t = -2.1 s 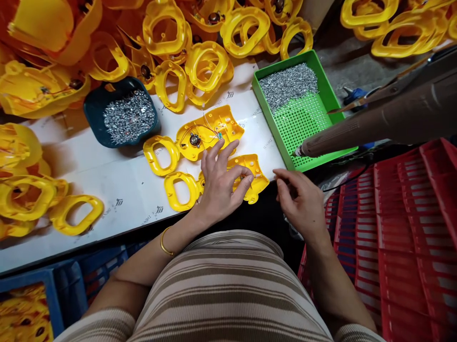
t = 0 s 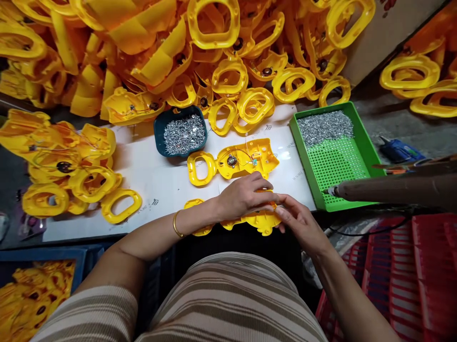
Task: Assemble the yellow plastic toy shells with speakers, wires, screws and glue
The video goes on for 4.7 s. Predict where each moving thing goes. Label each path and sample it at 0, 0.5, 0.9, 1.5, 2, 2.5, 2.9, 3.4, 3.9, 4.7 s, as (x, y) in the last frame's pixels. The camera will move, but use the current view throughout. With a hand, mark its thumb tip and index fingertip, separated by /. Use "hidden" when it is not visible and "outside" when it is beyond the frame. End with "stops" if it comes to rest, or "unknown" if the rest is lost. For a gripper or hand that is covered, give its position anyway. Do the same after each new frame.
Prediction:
yellow toy shell with loop handle: (236, 161) (238, 162) (240, 166) (243, 166) (242, 166) (241, 166) (241, 166) (243, 164) (241, 161) (240, 153)
left hand: (276, 210)/(280, 200) (250, 137)/(246, 141) (263, 150)/(264, 148) (264, 160)/(260, 163) (276, 158)/(271, 160) (272, 161)/(268, 163) (271, 161)/(268, 164) (270, 161)/(268, 163) (271, 157)/(278, 140) (254, 154)/(256, 121)
right hand: (273, 207)/(266, 199) (288, 191)/(282, 185) (282, 158)/(281, 149) (281, 158)/(277, 154) (276, 158)/(278, 154) (281, 166)/(276, 158) (277, 167)/(272, 159) (275, 153)/(269, 161) (272, 152)/(267, 156) (273, 140)/(264, 140)

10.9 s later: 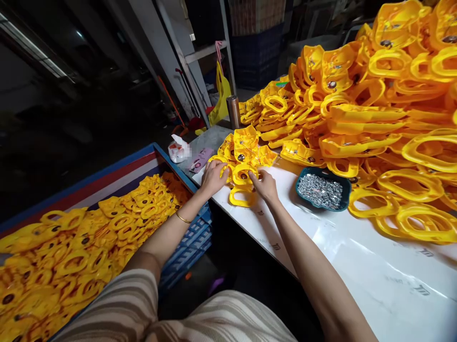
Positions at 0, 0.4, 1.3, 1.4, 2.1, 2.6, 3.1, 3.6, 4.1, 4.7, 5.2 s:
yellow toy shell with loop handle: (245, 155) (256, 148) (403, 331) (406, 340) (404, 340) outside outside outside outside outside (406, 339)
yellow toy shell with loop handle: (224, 159) (230, 155) (299, 235) (311, 250) (322, 261) stops
small round speaker with wires: (241, 157) (252, 148) (380, 326) (385, 332) (389, 341) outside outside outside (391, 333) (392, 332) (389, 330)
small round speaker with wires: hidden hidden hidden (307, 251) (320, 262) stops
left hand: (226, 170)/(227, 164) (223, 163)/(217, 153) unknown
right hand: (249, 173)/(252, 176) (264, 167)/(261, 171) outside outside outside/(396, 337) outside outside outside/(405, 339) (394, 338)/(394, 329) outside/(388, 331) outside/(395, 338)

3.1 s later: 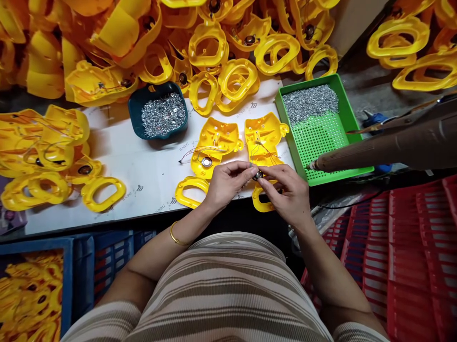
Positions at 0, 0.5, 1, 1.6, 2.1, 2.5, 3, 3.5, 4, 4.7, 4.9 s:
small round speaker with wires: (258, 175) (263, 164) (261, 162) (262, 161) (259, 162) (260, 163) (257, 168) hidden hidden (254, 164) (254, 164)
left hand: (262, 167)/(257, 169) (263, 176)/(254, 150) (261, 179)/(255, 145) (259, 170)/(261, 142) (257, 167)/(263, 140) (259, 167)/(262, 142) (260, 174)/(259, 162) (268, 176)/(270, 174) (272, 174)/(277, 171) (263, 208)/(265, 193) (257, 217)/(266, 204)
right hand: (261, 179)/(258, 167) (266, 166)/(266, 159) (262, 164)/(263, 157) (266, 164)/(263, 161) (268, 168)/(265, 163) (271, 192)/(275, 186) (273, 180)/(278, 177) (264, 182)/(263, 175) (263, 183)/(267, 179) (270, 178)/(269, 176) (267, 177)/(265, 177)

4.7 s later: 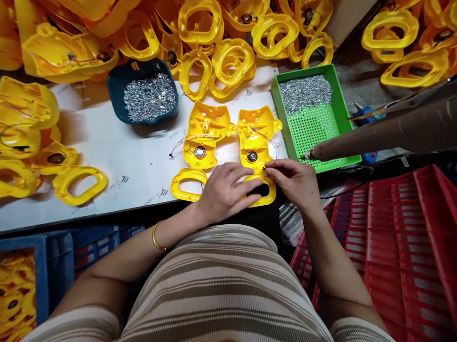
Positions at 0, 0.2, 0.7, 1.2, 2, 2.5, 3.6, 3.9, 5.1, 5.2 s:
yellow toy shell with loop handle: (257, 154) (257, 152) (257, 151) (258, 149) (261, 140) stops
small round speaker with wires: (200, 151) (200, 151) (200, 151) (200, 151) (200, 151) (200, 147) (190, 146) (195, 148) stops
left hand: (259, 198)/(261, 182) (253, 207)/(261, 193) (250, 198)/(256, 194) (252, 200)/(257, 193) (185, 156)/(183, 132) (187, 159)/(187, 135) (190, 146)/(194, 144) (185, 139)/(185, 125) (199, 156)/(189, 119) (200, 154)/(190, 118)
right hand: (266, 167)/(265, 166) (263, 166)/(261, 167) (258, 167)/(257, 168) (258, 180)/(252, 168) (208, 152)/(211, 151) (203, 150)/(208, 149) (200, 154)/(195, 141) (202, 150)/(202, 143) (207, 153)/(209, 151) (207, 152)/(209, 151)

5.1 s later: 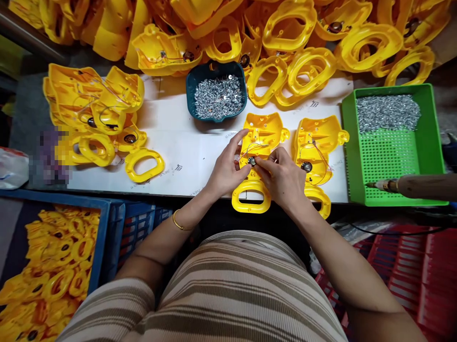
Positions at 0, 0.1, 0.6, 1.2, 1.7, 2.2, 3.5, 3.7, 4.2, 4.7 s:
yellow toy shell with loop handle: (258, 160) (259, 159) (256, 155) (256, 155) (255, 156) (255, 154) (260, 158) (260, 163) (275, 171) (275, 175)
left hand: (247, 164)/(248, 129) (249, 163)/(249, 128) (233, 165)/(232, 163) (254, 164)/(253, 160) (248, 184)/(241, 171) (247, 184)/(243, 182) (249, 152)/(258, 145) (250, 160)/(259, 155) (271, 155)/(271, 150) (268, 163)/(270, 152)
right hand: (256, 164)/(256, 161) (257, 163)/(256, 161) (266, 165)/(261, 158) (259, 166)/(257, 165) (257, 170)/(253, 168) (255, 174)/(253, 171) (273, 148)/(270, 136) (271, 155)/(269, 149) (278, 153)/(272, 147) (273, 160)/(273, 166)

